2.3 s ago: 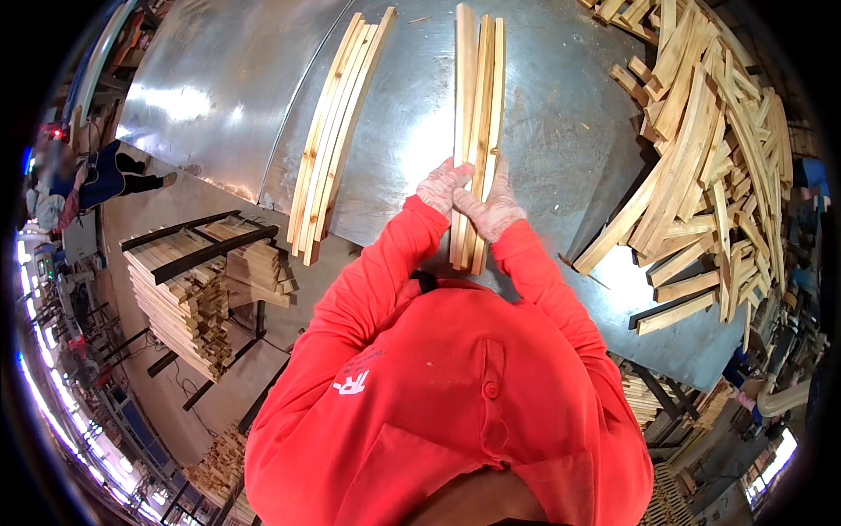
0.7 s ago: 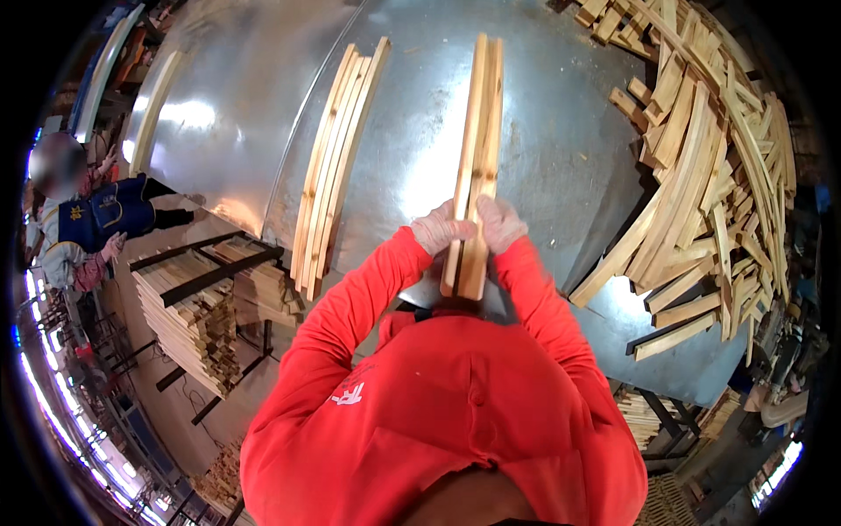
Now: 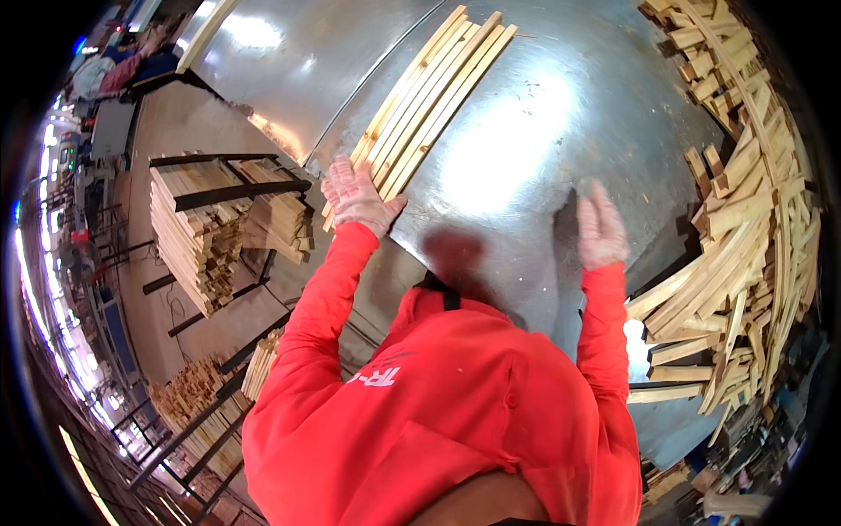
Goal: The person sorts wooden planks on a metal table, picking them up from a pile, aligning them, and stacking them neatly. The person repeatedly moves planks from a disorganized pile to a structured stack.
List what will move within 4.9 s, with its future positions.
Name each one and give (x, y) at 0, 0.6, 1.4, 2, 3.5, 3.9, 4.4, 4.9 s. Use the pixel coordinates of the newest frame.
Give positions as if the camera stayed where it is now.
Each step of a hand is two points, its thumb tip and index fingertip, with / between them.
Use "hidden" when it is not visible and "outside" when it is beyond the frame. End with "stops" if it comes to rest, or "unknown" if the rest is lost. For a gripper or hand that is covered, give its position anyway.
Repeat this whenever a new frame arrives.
knotted wooden plank: (449, 109) (449, 109) (418, 133) (152, 248) hidden hidden hidden hidden
curved wooden plank: hidden hidden (727, 169) (575, 121) (541, 241) (575, 195) (441, 115) (432, 117)
yellowish wooden plank: hidden hidden hidden hidden (515, 141) (443, 95) (423, 114) (423, 114)
curved pale plank: hidden hidden hidden hidden (675, 295) (675, 295) (675, 295) (713, 270)
left hand: (394, 198)/(367, 160) (387, 220)/(351, 188) (369, 224)/(358, 205) (208, 267)/(198, 267) (515, 178)/(511, 176) (410, 158)/(392, 125) (360, 127)/(340, 117) (392, 144)/(365, 110)
right hand: (583, 208)/(597, 186) (738, 203)/(752, 231) (688, 212)/(707, 217) (573, 207)/(605, 183) (526, 286)/(518, 271) (590, 192)/(559, 180) (401, 150)/(444, 136) (650, 288)/(677, 305)

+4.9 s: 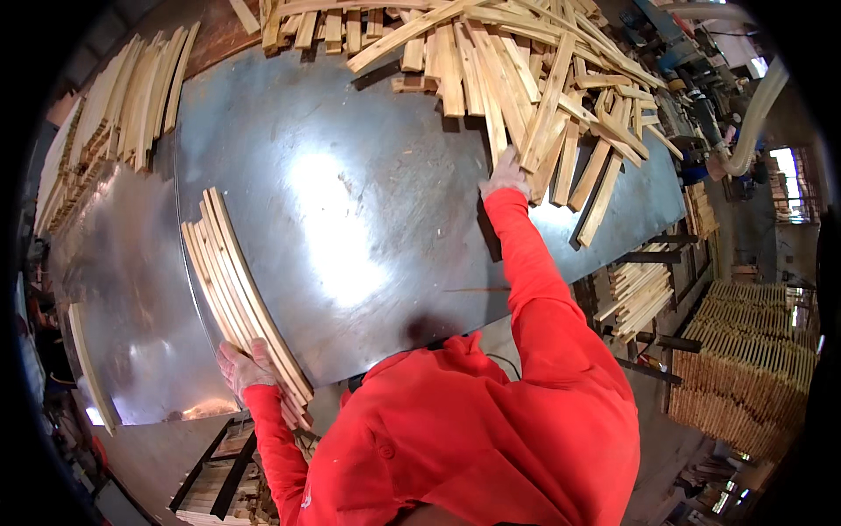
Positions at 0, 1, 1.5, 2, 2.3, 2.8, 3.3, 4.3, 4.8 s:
curved pale plank: (491, 108) (275, 273) (249, 299) (249, 299) (249, 299) (249, 299) hidden hidden hidden
wide wooden plank: hidden (473, 149) (411, 174) (255, 281) (257, 299) (257, 299) (257, 299) hidden hidden
tan wooden plank: (549, 103) (515, 179) (491, 204) (414, 203) (353, 190) (281, 270) (262, 295) stops
knotted tan plank: hidden (487, 142) (481, 299) (380, 222) (336, 220) (312, 255) (272, 289) stops
yellowish wooden plank: hidden hidden hidden hidden hidden hidden hidden (279, 251) (273, 276)
long curved plank: hidden hidden hidden hidden hidden hidden (576, 97) (503, 68) (369, 215)
curved wooden plank: hidden hidden hidden hidden hidden hidden hidden (516, 131) (351, 189)
left hand: (255, 341)/(222, 343) (304, 315)/(281, 318) (419, 208)/(425, 200) (287, 328)/(269, 327) (401, 305)/(356, 280) (339, 335)/(334, 331) (236, 371)/(220, 379) (347, 322)/(330, 327) (408, 285)/(394, 278)
right hand: (483, 178)/(512, 156) (476, 231)/(475, 215) (477, 279)/(454, 234) (421, 267)/(403, 228) (351, 260)/(355, 231) (340, 298)/(341, 254) (439, 136)/(476, 108) (552, 170)/(563, 128) (354, 187)/(355, 207)

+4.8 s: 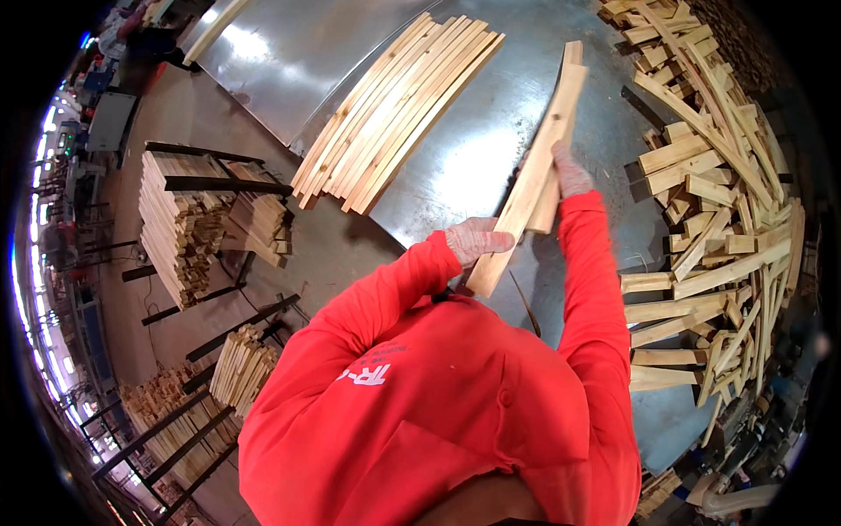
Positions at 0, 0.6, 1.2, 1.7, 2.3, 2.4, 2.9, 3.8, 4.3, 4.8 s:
long curved plank: (535, 174) (440, 118) (443, 142) hidden hidden hidden hidden hidden hidden hidden
curved wooden plank: (556, 138) (454, 114) (436, 129) stops
reddish wooden plank: hidden hidden (423, 129) (412, 90) (497, 49) (496, 41) (560, 96) (413, 112) (309, 49) (261, 69)
tan wooden plank: hidden hidden hidden hidden (401, 117) (398, 109) (386, 88) (409, 110) (299, 50) (259, 69)
left hand: (501, 235)/(496, 223) (392, 194)/(376, 171) (345, 219)/(362, 230) (346, 203)/(360, 200) (356, 236)/(329, 221) (345, 231)/(318, 224) (330, 221)/(348, 238) (417, 252)/(410, 238) (292, 131)/(291, 128) (263, 124)/(260, 127)
right hand: (556, 143)/(536, 156) (415, 177)/(445, 163) (494, 33)/(512, 20) (413, 56)/(414, 52) (469, 23)/(468, 20) (472, 13)/(469, 6) (552, 51)/(552, 42) (440, 92)/(446, 71) (474, 103)/(495, 105) (447, 120)/(475, 129)

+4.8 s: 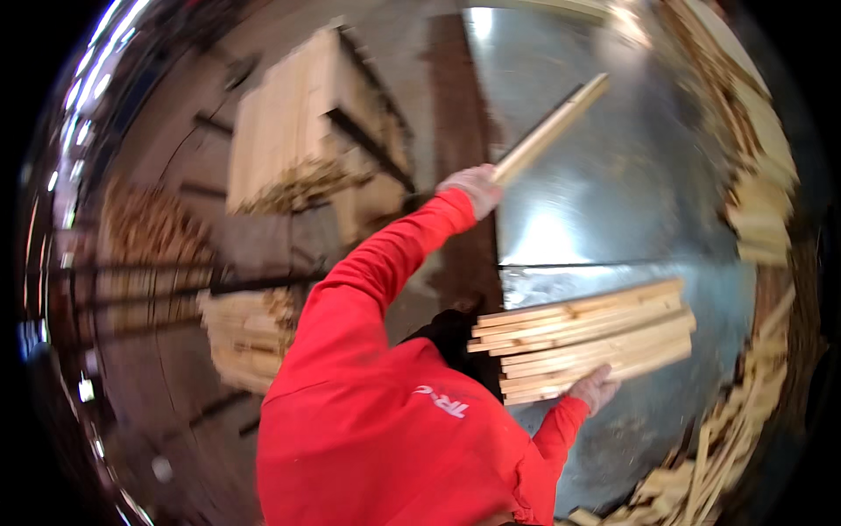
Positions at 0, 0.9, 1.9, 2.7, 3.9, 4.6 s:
reddish wooden plank: (549, 131) (233, 130) hidden hidden hidden hidden
tan wooden plank: (547, 128) (230, 132) hidden hidden hidden hidden
bundle of aligned planks: (585, 342) (585, 342) (585, 342) (783, 290) (538, 26) (527, 16)
left hand: (496, 188)/(487, 178) (238, 166)/(234, 170) (612, 269)/(620, 242) (771, 168)/(774, 172) (491, 8)/outside (471, 56)/(472, 65)
right hand: (610, 364)/(612, 372) (586, 339)/(601, 357) (639, 379)/(640, 387) (766, 331)/(777, 342) (505, 34)/(547, 57) (540, 64)/(554, 85)

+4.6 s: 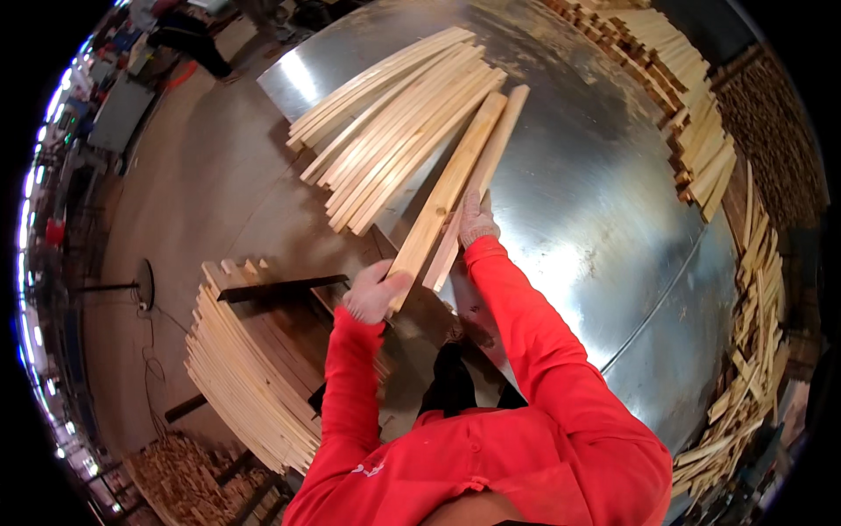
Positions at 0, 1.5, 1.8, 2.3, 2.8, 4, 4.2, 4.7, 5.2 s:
pair of wooden planks: (460, 187) (222, 407) (231, 405) hidden hidden hidden hidden hidden hidden
golden wooden plank: hidden hidden hidden hidden (724, 438) (667, 446) (674, 436) (665, 421) (664, 419)
pale wooden plank: hidden hidden hidden hidden hidden (697, 426) (686, 408) (668, 445) (667, 418)
reddish wooden plank: hidden hidden hidden hidden hidden (711, 430) (681, 413) (672, 408) (671, 402)
left hand: (408, 275)/(407, 268) (244, 426)/(244, 431) (260, 402)/(261, 397) (267, 379)/(263, 365) (611, 475)/(613, 464) (610, 443)/(610, 450) (617, 444)/(612, 441) (605, 440)/(601, 424) (613, 437)/(610, 421)
right hand: (460, 188)/(479, 189) (440, 362)/(431, 340) (421, 386)/(410, 368) (548, 432)/(558, 416) (704, 423)/(697, 423) (688, 430)/(698, 425) (678, 409)/(680, 401) (642, 453)/(648, 440) (626, 428)/(647, 419)

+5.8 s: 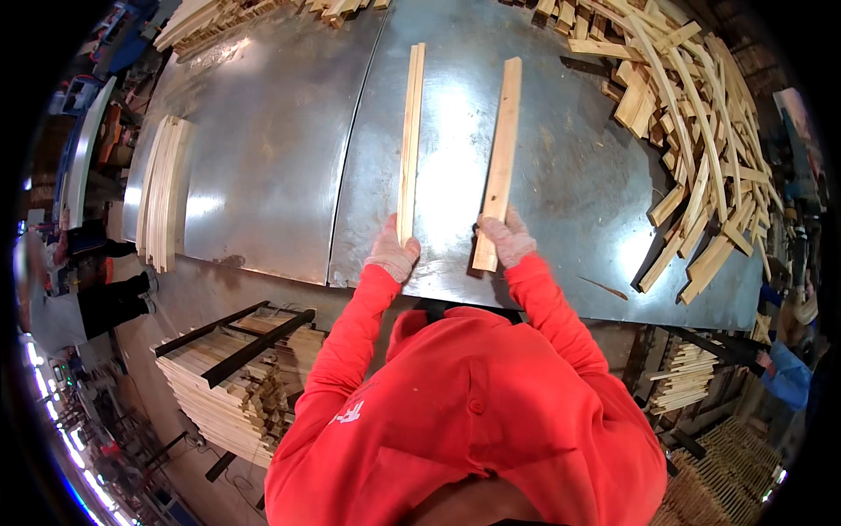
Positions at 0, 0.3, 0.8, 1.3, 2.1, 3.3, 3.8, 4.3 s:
golden wooden plank: (406, 145) (417, 155) (419, 171) stops
pale wooden plank: (414, 145) (422, 157) (424, 173) stops
reddish wooden plank: (501, 160) (429, 158) (430, 175) stops
tan wooden plank: hidden hidden (700, 166) (661, 212) (685, 238) (673, 408) hidden hidden
yellowish wooden plank: hidden hidden hidden (688, 208) (648, 208) (627, 243) (608, 257) (531, 230)
left hand: (416, 241)/(392, 219) (420, 266)/(398, 242) (440, 252)/(409, 215) (661, 217)/(641, 185) (695, 235)/(680, 213) (652, 244)/(649, 224) (627, 259)/(624, 243) (543, 235)/(534, 218)
right hand: (479, 221)/(488, 201) (418, 261)/(416, 246) (668, 198)/(694, 205) (668, 321)/(670, 295) (646, 296)/(643, 285) (654, 413)/(649, 414) (716, 344)/(718, 336) (677, 301)/(687, 275)

